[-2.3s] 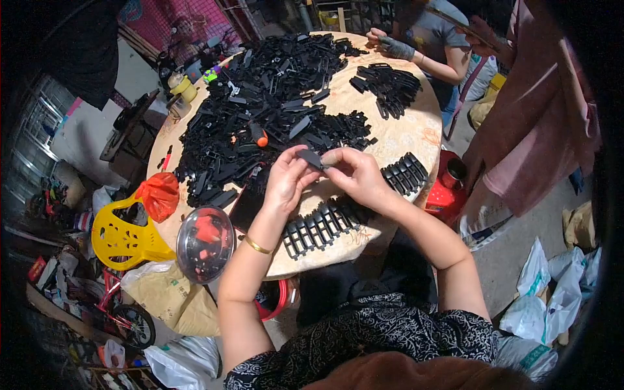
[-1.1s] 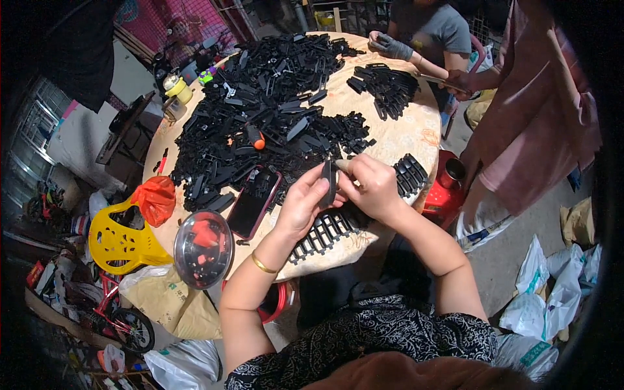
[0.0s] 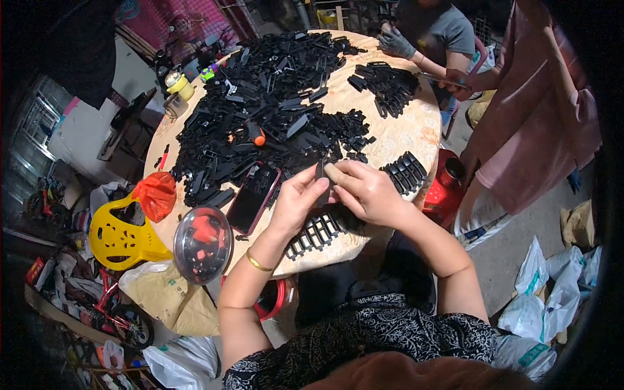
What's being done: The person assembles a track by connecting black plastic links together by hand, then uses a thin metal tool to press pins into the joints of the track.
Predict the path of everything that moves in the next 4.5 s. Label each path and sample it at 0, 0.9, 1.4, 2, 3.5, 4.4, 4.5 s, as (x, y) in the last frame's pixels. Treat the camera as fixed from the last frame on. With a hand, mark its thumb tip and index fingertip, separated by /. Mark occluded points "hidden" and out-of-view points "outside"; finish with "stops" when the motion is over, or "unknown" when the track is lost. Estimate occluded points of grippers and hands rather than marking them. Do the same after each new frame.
black plastic link: (322, 182) (381, 155) (395, 158) (416, 163) stops
black plastic link: (296, 125) (296, 125) (294, 110) (334, 179) (341, 195) (417, 160) (420, 161)
left hand: (324, 178)/(330, 164) (272, 228)/(264, 208) (299, 129)/(293, 122) (341, 187)/(339, 167) (340, 195)/(345, 180) (275, 133)/(262, 128) (281, 127)/(258, 122)
right hand: (341, 188)/(331, 172) (374, 137)/(378, 135) (374, 161)/(367, 149) (355, 183)/(351, 172) (346, 215)/(345, 192) (419, 155)/(419, 152) (423, 157)/(423, 151)

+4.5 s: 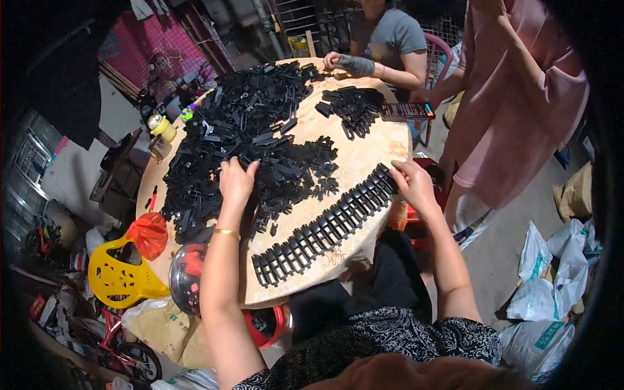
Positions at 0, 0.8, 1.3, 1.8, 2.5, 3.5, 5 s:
orange and black screwdriver: hidden (225, 172) (245, 149) (366, 120) (378, 112) (371, 119) (371, 117)
left hand: (255, 163)/(234, 160) (222, 163)/(220, 172) (252, 154)/(256, 154) (350, 147)/(343, 141) (392, 115)/(395, 134) (385, 121)/(389, 139) (385, 118)/(385, 136)
right hand: (392, 172)/(392, 166) (398, 185)/(400, 172) (370, 162)/(368, 150) (361, 141)/(358, 134) (366, 145)/(365, 135) (360, 149)/(361, 144) (358, 146)/(358, 137)

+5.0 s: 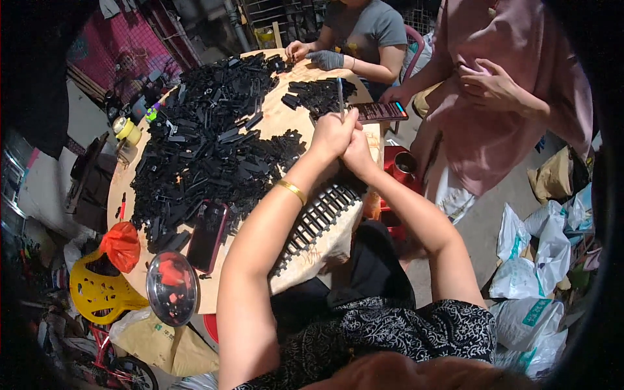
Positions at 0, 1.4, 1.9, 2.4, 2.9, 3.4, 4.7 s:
orange and black screwdriver: (342, 109) (317, 119) (311, 125) (310, 125) (295, 130) (298, 133) (290, 139)
left hand: (356, 110)/(356, 128) (332, 121)/(338, 137) (326, 125)/(332, 142) (325, 128)/(331, 144) (312, 131)/(322, 146) (315, 134)/(325, 150) (305, 141)/(309, 157)
right hand: (329, 139)/(328, 130) (309, 150)/(308, 141) (305, 154)/(305, 143) (303, 158)/(304, 147) (294, 163)/(295, 156) (295, 167)/(295, 160) (280, 172)/(280, 156)

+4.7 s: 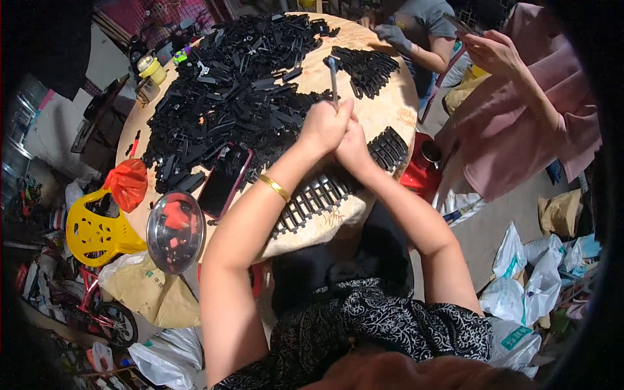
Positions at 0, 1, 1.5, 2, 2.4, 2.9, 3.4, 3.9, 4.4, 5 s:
orange and black screwdriver: (335, 96) (330, 98) (314, 103) (311, 107) (302, 110) (284, 113) (274, 121) (263, 125) (265, 126) (258, 142)
left hand: (351, 100)/(349, 118) (343, 101)/(344, 119) (332, 106)/(336, 124) (327, 110)/(331, 128) (317, 114)/(323, 133) (302, 114)/(310, 132) (291, 120)/(300, 138) (280, 125)/(290, 141) (278, 127)/(286, 143) (274, 143)/(283, 157)
right hand: (319, 125)/(321, 110) (315, 129)/(314, 122) (306, 134)/(306, 125) (298, 141)/(299, 129) (292, 144)/(293, 137) (276, 148)/(279, 132) (268, 152)/(268, 142) (257, 160)/(259, 144) (257, 159)/(257, 151) (251, 171)/(250, 157)

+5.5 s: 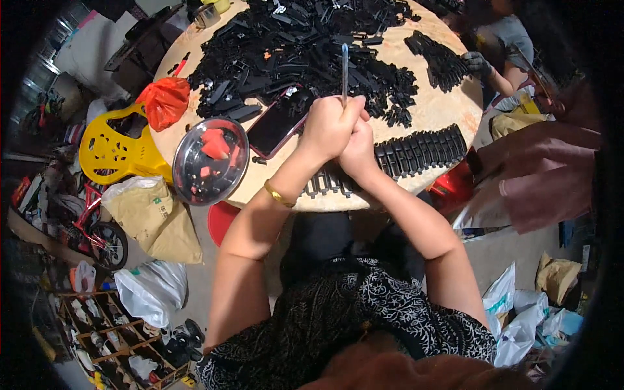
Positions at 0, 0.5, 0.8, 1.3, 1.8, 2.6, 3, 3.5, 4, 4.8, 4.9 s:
orange and black screwdriver: (344, 93) (320, 89) (306, 92) (305, 93) (296, 93) (279, 88) (369, 53) (400, 83) (403, 91) stops
long row of black plastic links: (336, 177) (336, 177) (336, 177) (336, 177) (336, 177) (336, 177) (336, 177) (336, 177) (336, 177) (369, 161) (360, 163)
left hand: (362, 98)/(362, 118) (342, 92)/(343, 110) (329, 95)/(338, 113) (328, 97)/(332, 114) (315, 96)/(320, 116) (297, 90)/(306, 105) (335, 170)/(330, 148) (384, 200)/(385, 167) (419, 179)/(419, 133) (374, 195)/(367, 145) (344, 195)/(327, 145)
right hand: (327, 127)/(325, 123) (310, 120)/(310, 114) (300, 126)/(305, 115) (295, 126)/(296, 121) (285, 128)/(286, 117) (268, 122)/(273, 109) (371, 73)/(378, 64) (423, 93)/(429, 79) (428, 174)/(437, 134) (427, 162)/(439, 131) (422, 163)/(432, 132)

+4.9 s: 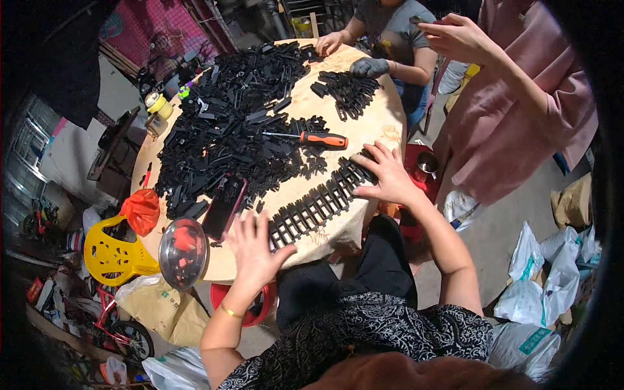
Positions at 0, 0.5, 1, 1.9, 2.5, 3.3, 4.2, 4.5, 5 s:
long row of black plastic links: (307, 214) (299, 220) (301, 212) (298, 214) (300, 225) (323, 205) (354, 119) (355, 109) (346, 110)
short row of black plastic links: (362, 169) (355, 171) (362, 161) (352, 111) (351, 108) (350, 99) hidden hidden hidden
left hand: (293, 248)/(263, 213) (337, 237)/(326, 195) (359, 216)/(350, 177) (356, 220)/(349, 182) (270, 270)/(239, 229) (330, 239)/(315, 197) (384, 141)/(366, 113) (372, 124)/(350, 102) (327, 128)/(318, 111)
right hand: (357, 191)/(357, 158) (352, 184)/(354, 159) (362, 165)/(361, 146) (352, 122)/(351, 104) (350, 118)/(344, 101) (349, 205)/(340, 173) (358, 111)/(357, 100) (371, 101)/(366, 99) (345, 111)/(351, 97)

